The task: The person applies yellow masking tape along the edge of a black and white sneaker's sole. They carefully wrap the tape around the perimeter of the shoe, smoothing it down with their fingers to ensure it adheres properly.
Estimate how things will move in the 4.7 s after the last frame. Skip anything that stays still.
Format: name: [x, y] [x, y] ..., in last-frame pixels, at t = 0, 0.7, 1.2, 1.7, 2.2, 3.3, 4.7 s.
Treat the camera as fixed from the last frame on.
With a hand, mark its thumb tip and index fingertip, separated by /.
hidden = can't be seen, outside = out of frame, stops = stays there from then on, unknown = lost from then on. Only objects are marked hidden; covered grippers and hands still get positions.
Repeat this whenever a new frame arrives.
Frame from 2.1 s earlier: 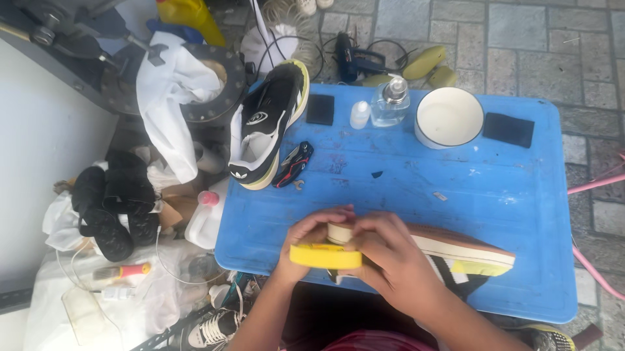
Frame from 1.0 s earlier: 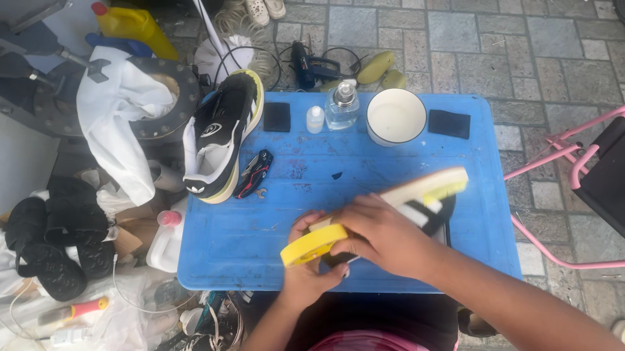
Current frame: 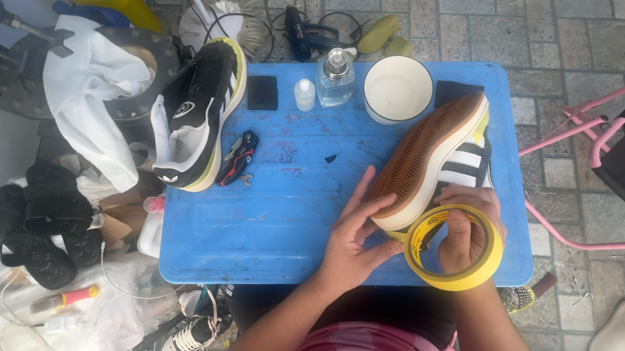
yellow masking tape roll: [453, 248] [444, 250] [463, 244] [464, 240] [445, 240] [436, 237] [433, 231]
black and white sneaker with brown sole: [436, 161] [420, 160] [425, 160] [427, 160] [423, 161] [421, 158] [416, 156]
left hand: [404, 247]/[395, 196] [391, 242]/[388, 191] [388, 236]/[391, 194] [380, 230]/[384, 192] [383, 238]/[382, 195] [386, 239]/[377, 201] [385, 238]/[370, 202]
right hand: [455, 208]/[448, 200] [449, 214]/[450, 201] [472, 210]/[468, 204] [472, 206]/[469, 202] [451, 202]/[449, 203] [441, 201]/[447, 198] [438, 195]/[445, 194]

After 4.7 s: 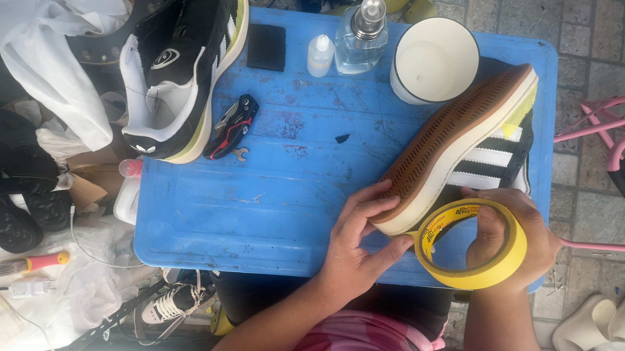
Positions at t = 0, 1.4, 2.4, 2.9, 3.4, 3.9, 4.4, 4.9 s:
yellow masking tape roll: [470, 244] [466, 239] [448, 256] [449, 253] [453, 248] [453, 251] [450, 258] [455, 242]
black and white sneaker with brown sole: [463, 151] [466, 154] [450, 187] [452, 186] [456, 183] [452, 180] [449, 176] [447, 177]
left hand: [408, 244]/[396, 200] [410, 236]/[394, 201] [384, 259]/[381, 216] [381, 250]/[377, 211] [384, 255]/[376, 210] [391, 251]/[377, 205] stops
right hand: [486, 204]/[488, 200] [457, 195]/[480, 190] [443, 217]/[461, 205] [450, 214]/[468, 207] [454, 206]/[476, 198] [450, 209]/[477, 184] [442, 221]/[453, 209] [454, 208]/[456, 197]

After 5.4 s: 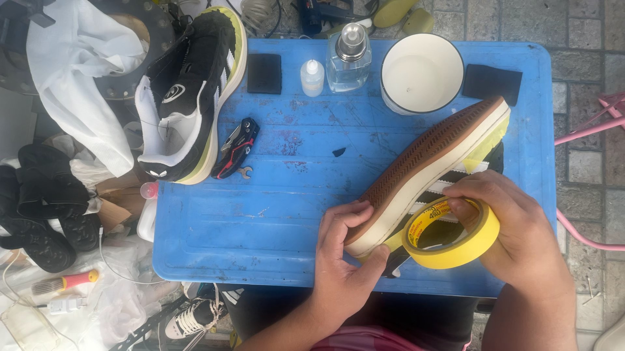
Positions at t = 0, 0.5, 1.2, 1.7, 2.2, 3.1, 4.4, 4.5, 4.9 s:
yellow masking tape roll: [450, 233] [461, 224] [446, 234] [447, 235] [456, 239] [461, 235] [471, 229] [468, 228] [464, 227]
left hand: [383, 246]/[368, 214] [383, 244]/[373, 204] [381, 236]/[373, 201] [380, 244]/[372, 198] [395, 231]/[378, 206] [395, 264]/[403, 229] [400, 278]/[416, 225] [405, 290]/[412, 228] [398, 284]/[406, 222]
right hand: [450, 207]/[452, 190] [457, 196]/[461, 182] [437, 210]/[444, 187] [439, 210]/[443, 190] [449, 203]/[458, 192] [448, 201]/[464, 185] [471, 190]/[494, 190] [467, 189]/[489, 190] [467, 189]/[489, 190]

